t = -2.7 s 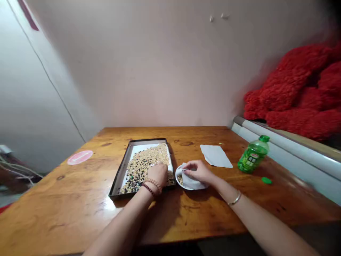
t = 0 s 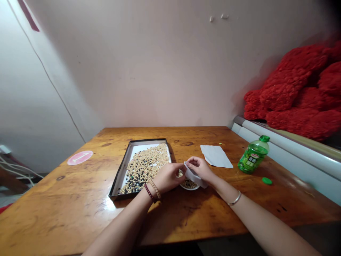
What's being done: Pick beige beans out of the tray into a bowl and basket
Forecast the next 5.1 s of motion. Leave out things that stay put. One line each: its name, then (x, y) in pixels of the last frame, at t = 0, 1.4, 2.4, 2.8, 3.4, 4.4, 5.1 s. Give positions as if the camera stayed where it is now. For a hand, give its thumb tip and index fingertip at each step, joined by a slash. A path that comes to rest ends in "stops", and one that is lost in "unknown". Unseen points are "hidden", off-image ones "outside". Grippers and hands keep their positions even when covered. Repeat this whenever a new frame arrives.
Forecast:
left hand: (184, 176)/(186, 175) (182, 170)/(181, 170) (168, 170)/(165, 170) (168, 169)/(165, 171) (169, 170)/(167, 171) (185, 171)/(184, 170) (184, 172)/(184, 171)
right hand: (185, 163)/(187, 164) (183, 172)/(182, 173) (183, 171)/(184, 172) (182, 175)/(183, 172) (183, 169)/(184, 173) (185, 163)/(185, 168) (187, 160)/(187, 165)

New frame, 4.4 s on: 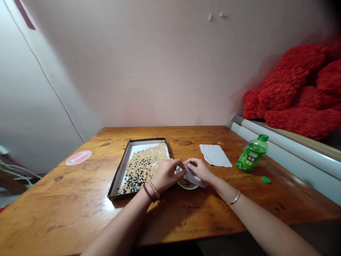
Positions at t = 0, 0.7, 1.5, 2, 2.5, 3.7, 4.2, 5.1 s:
white paper tissue: (193, 177) (193, 175) (193, 178) (193, 181) (190, 181) (192, 173) (194, 174) (195, 169)
left hand: (184, 171)/(183, 170) (183, 171)/(183, 171) (182, 172)/(182, 171) (181, 170)/(179, 170) (181, 169)/(178, 168) (165, 166)/(164, 168) (168, 168)/(163, 170) (185, 172)/(185, 172)
right hand: (184, 163)/(184, 167) (186, 160)/(186, 165) (183, 167)/(183, 170) (183, 168)/(182, 172) (181, 174)/(187, 174) (185, 164)/(183, 162) (186, 163)/(185, 164) (191, 157)/(188, 158)

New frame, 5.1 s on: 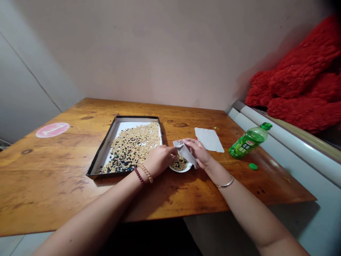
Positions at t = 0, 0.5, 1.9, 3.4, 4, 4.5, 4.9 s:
white paper tissue: (186, 154) (185, 161) (182, 157) (183, 157) (183, 157) (185, 158) (184, 160)
left hand: (175, 156)/(175, 156) (175, 152)/(172, 153) (156, 152)/(154, 155) (160, 152)/(159, 152) (160, 151)/(157, 154) (174, 151)/(172, 151) (175, 150)/(173, 149)
right hand: (184, 141)/(180, 141) (176, 152)/(174, 155) (178, 146)/(179, 151) (179, 145)/(179, 151) (179, 145)/(179, 150) (179, 145)/(179, 150) (177, 149)/(175, 153)

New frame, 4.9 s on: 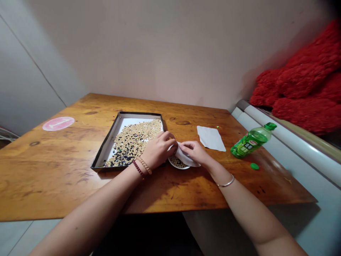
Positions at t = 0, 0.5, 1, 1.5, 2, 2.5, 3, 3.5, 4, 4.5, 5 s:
left hand: (177, 147)/(175, 146) (159, 145)/(157, 143) (161, 149)/(158, 150) (175, 146)/(173, 145) (177, 148)/(174, 148) (160, 146)/(156, 145) (162, 148)/(158, 146) (160, 146)/(156, 147) (165, 140)/(164, 140) (175, 147)/(176, 147) (164, 143)/(161, 143)

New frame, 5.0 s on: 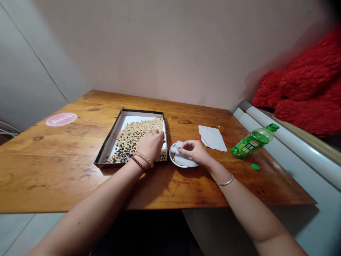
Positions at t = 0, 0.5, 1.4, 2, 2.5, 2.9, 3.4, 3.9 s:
left hand: (165, 142)/(163, 141) (164, 146)/(160, 145) (178, 145)/(175, 145) (179, 147)/(175, 146) (162, 145)/(158, 144) (162, 144)/(159, 147) (169, 137)/(167, 138) (179, 146)/(178, 144)
right hand: (177, 150)/(181, 151) (176, 153)/(181, 155) (180, 145)/(176, 148) (179, 148)/(175, 150) (178, 149)/(176, 152) (177, 152)/(178, 152) (178, 147)/(176, 149) (181, 143)/(178, 148)

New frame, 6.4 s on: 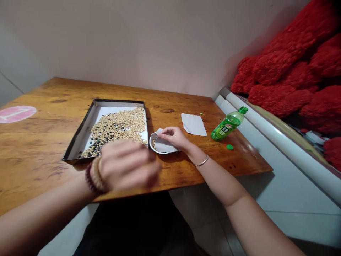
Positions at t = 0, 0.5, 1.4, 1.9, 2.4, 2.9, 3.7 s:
right hand: (158, 136)/(159, 136) (159, 132)/(158, 133) (159, 133)/(158, 134) (160, 133)/(157, 133) (163, 132)/(161, 130) (161, 135)/(159, 134) (159, 139)/(157, 140)

